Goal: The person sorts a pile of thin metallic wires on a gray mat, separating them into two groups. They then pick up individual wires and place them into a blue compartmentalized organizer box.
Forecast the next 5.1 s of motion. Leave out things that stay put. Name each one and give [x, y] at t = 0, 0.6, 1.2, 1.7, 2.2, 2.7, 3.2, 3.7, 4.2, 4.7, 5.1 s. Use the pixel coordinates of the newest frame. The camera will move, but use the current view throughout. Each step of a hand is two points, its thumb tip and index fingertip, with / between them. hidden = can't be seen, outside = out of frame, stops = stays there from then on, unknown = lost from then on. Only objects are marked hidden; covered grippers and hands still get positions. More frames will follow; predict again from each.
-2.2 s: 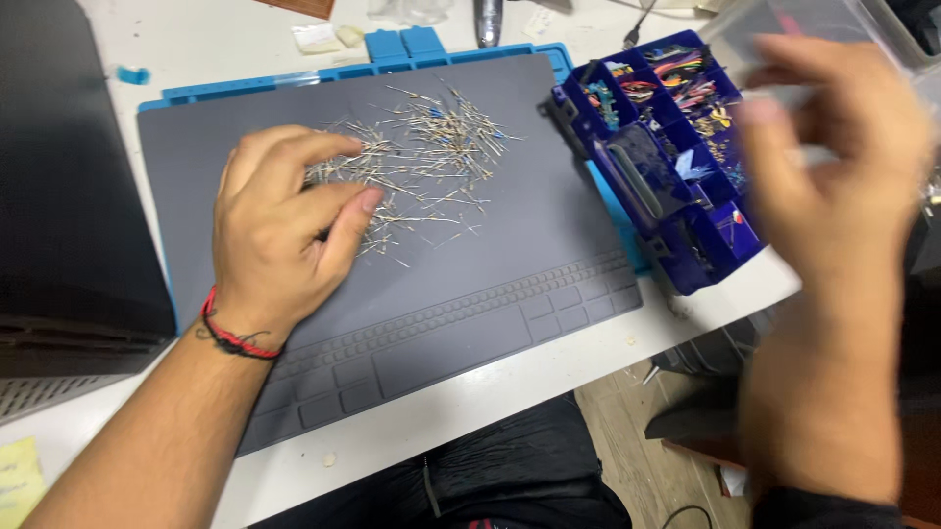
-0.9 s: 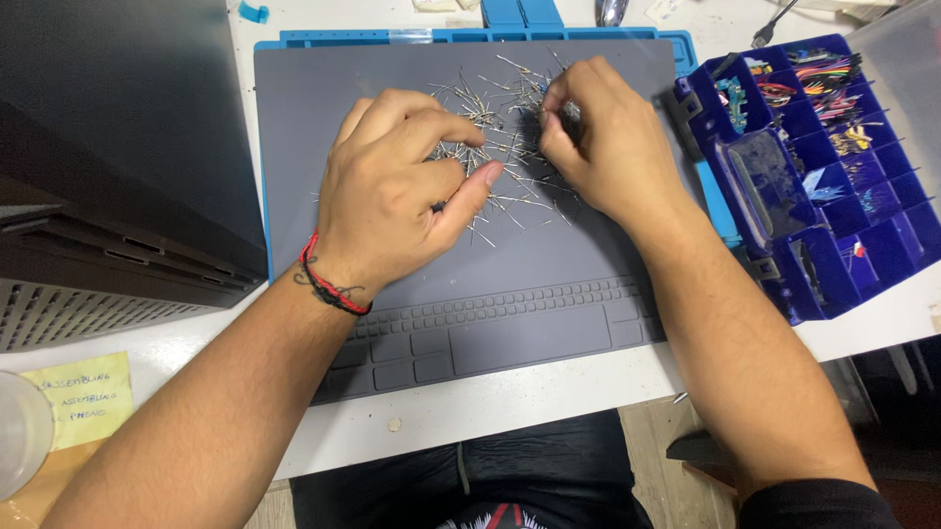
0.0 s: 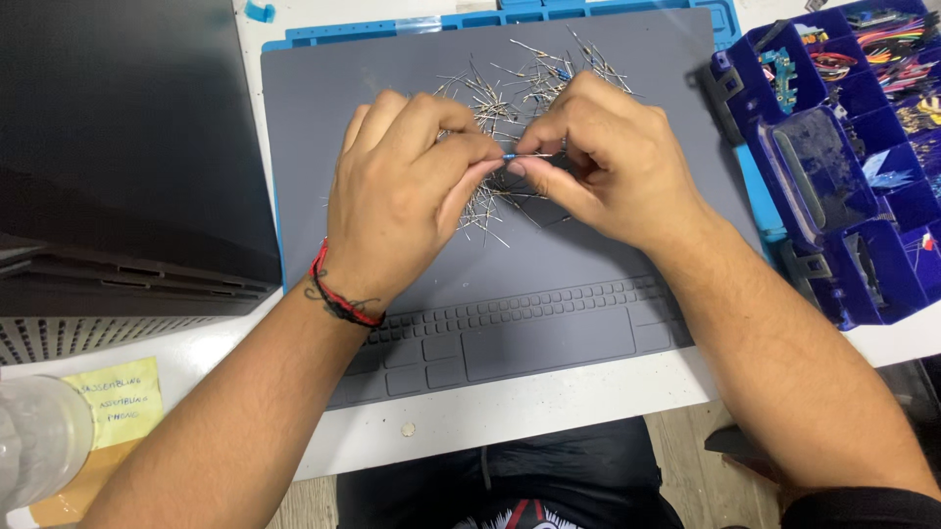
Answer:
blue resistor with thin wire leads: [510, 157] [521, 164] [524, 241] [526, 288] stops
blue resistor with thin wire leads: hidden hidden hidden hidden hidden hidden [493, 159] [506, 152] [510, 145] [526, 235] [516, 290]
left hand: [495, 151]/[492, 154] [501, 157]/[508, 164] [515, 228]/[508, 236] [514, 292]/[488, 298] [524, 246]/[485, 250] [501, 184]/[468, 190] [484, 152]/[469, 159] [482, 137]/[478, 144] [477, 130]/[478, 139] [494, 238]/[492, 252] [495, 284]/[476, 296]
right hand: [509, 160]/[529, 152] [519, 179]/[546, 164] [596, 82]/[602, 80] [540, 121]/[540, 121] [549, 119]/[554, 125] [547, 124]/[538, 113] [508, 162]/[516, 139] [527, 143]/[539, 127] [540, 130]/[557, 124] [565, 140]/[569, 136] [560, 126]/[568, 126]

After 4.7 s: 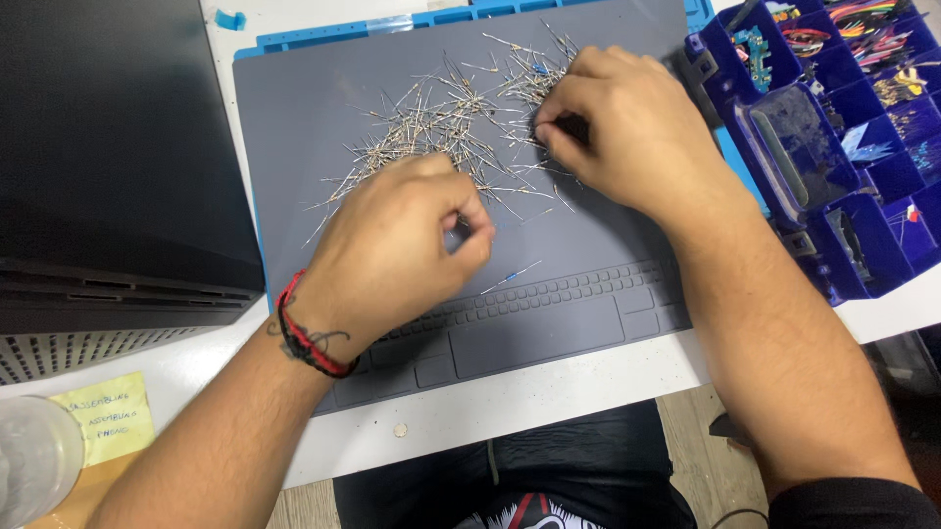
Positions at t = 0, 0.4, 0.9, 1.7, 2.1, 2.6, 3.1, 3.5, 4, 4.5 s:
blue resistor with thin wire leads: [503, 226] [499, 283] [512, 280] stops
thin wire with small component body: hidden hidden hidden hidden [475, 152] [486, 163] [490, 177] stops
left hand: [476, 232]/[474, 246] [481, 279]/[462, 292] [504, 262]/[484, 271] [464, 168]/[455, 124] [470, 151]/[457, 157] [466, 156]/[454, 165] [475, 169]/[476, 182] [480, 177]/[473, 187] [480, 177]/[474, 188] [474, 176]/[462, 182]
right hand: [543, 132]/[547, 128] [538, 118]/[545, 117] [527, 109]/[531, 112] [495, 134]/[495, 126] [478, 163]/[492, 144] [495, 153]/[510, 156] [490, 171]/[511, 173] [492, 171]/[507, 175] [490, 172]/[508, 177] [492, 175]/[521, 167]

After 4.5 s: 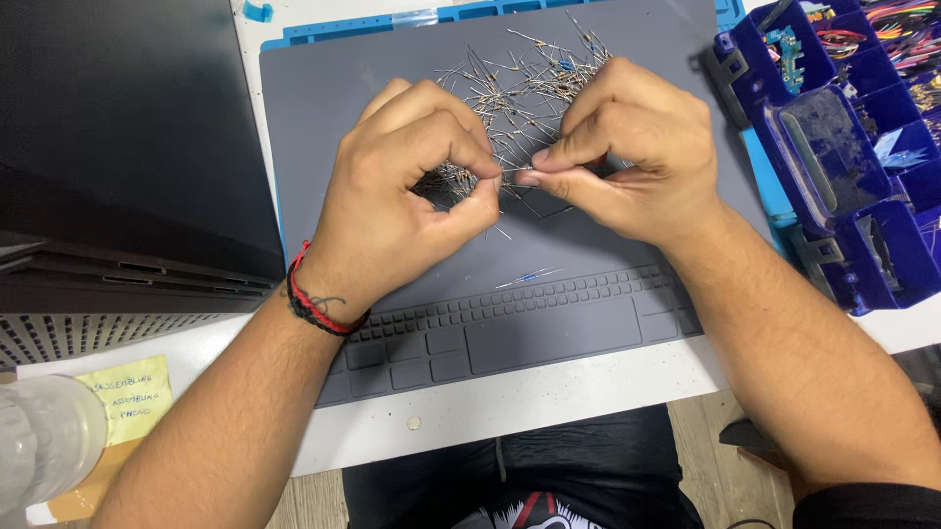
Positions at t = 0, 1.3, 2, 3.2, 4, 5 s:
left hand: [497, 173]/[486, 178] [473, 151]/[467, 159] [411, 159]/[441, 138] [419, 141]/[446, 138] [420, 156]/[454, 149] [425, 160]/[454, 154]
right hand: [515, 172]/[545, 165] [513, 166]/[524, 120] [538, 259]/[537, 254] [560, 247]/[545, 261] outside [714, 104]/[701, 94]

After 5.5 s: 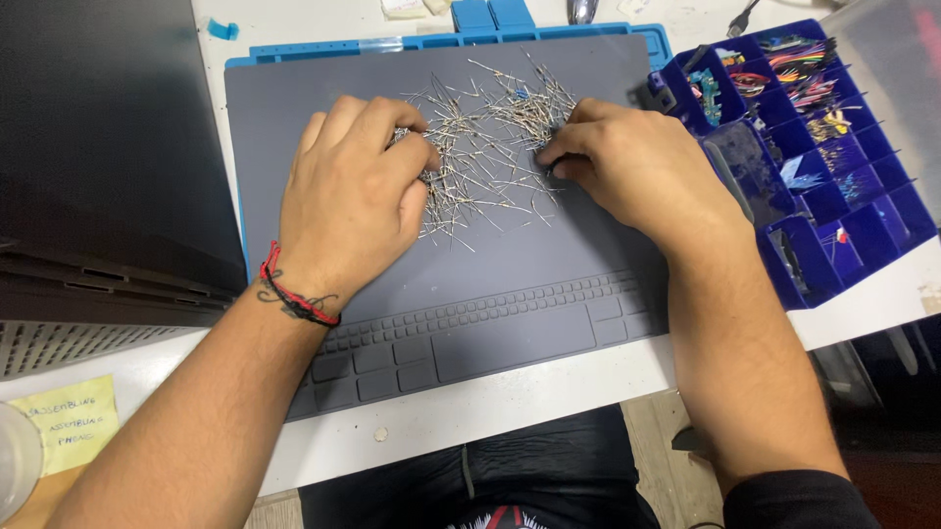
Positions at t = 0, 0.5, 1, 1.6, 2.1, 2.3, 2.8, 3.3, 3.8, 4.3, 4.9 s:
small blue resistor with wire leads: hidden hidden [478, 178] [480, 171] [481, 183] [484, 186] [488, 191] [571, 97] hidden hidden hidden
left hand: [398, 172]/[422, 167] [405, 178]/[426, 175] [476, 196]/[466, 150] [470, 174]/[460, 182] [477, 181]/[470, 184] [475, 181]/[479, 187] [479, 189]/[477, 193] [457, 156]/[453, 162] [442, 148]/[441, 154] [428, 144]/[441, 144] [466, 163]/[464, 159]
right hand: [564, 167]/[545, 165] [545, 150]/[541, 151] [489, 180]/[496, 166] [486, 173]/[495, 164] [485, 179]/[499, 176] [484, 183]/[494, 185] [493, 186]/[501, 185] [574, 112]/[583, 105] [562, 190]/[573, 182] [571, 168]/[574, 158] [488, 155]/[494, 145]

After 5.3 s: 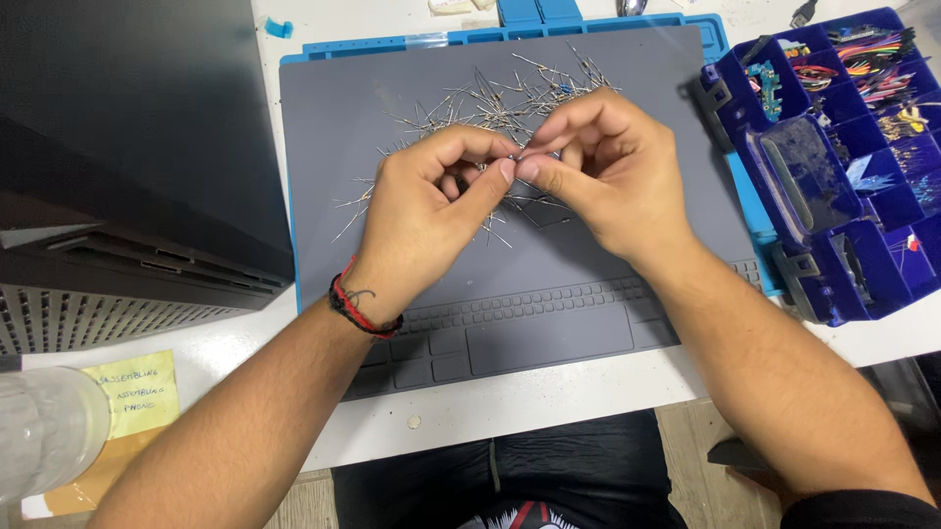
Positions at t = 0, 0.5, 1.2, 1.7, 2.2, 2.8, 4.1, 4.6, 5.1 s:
blue resistor with thin wire leads: [518, 157] [535, 161] hidden hidden hidden hidden [515, 288] stops
thin metal wire with tiny component body: hidden hidden hidden hidden hidden hidden [563, 96] [506, 157] [551, 105]
left hand: [509, 166]/[518, 161] [521, 170]/[530, 165] [480, 134]/[487, 113] [462, 127]/[473, 112] [450, 112]/[463, 91] [523, 215]/[525, 218] [530, 301]/[485, 296] [492, 173]/[501, 168] [493, 186]/[472, 133]
right hand: [519, 165]/[542, 138] [517, 165]/[559, 152] [590, 93]/[591, 85] [549, 111]/[542, 92] [533, 85]/[544, 78] [542, 78]/[549, 59] [569, 87]/[567, 88] [514, 161]/[507, 144] [554, 111]/[561, 110]

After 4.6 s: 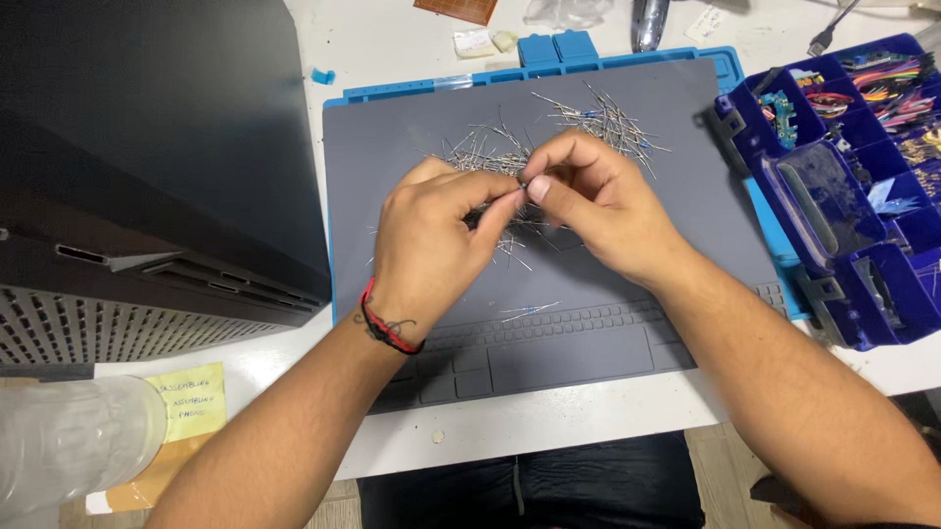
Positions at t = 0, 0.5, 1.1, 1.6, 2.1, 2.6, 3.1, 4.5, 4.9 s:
thin metal wire with tiny component body: [525, 185] [566, 138] [541, 193] [543, 194] [546, 196] [540, 201] [547, 191] [553, 219] [548, 231]
left hand: [512, 200]/[520, 195] [513, 212]/[494, 163] [526, 185]/[532, 195] [528, 189]/[522, 199] [536, 193]/[530, 205] [535, 206]/[534, 205] [532, 204]/[538, 189] [545, 225]/[542, 221] [540, 231]/[526, 237]
right hand: [532, 188]/[526, 173] [569, 143]/[575, 142] [542, 202]/[549, 190] [578, 184]/[576, 192] [558, 198]/[555, 192] [551, 196]/[550, 198] [544, 206]/[569, 194] [566, 206]/[579, 214] [548, 228]/[572, 228]

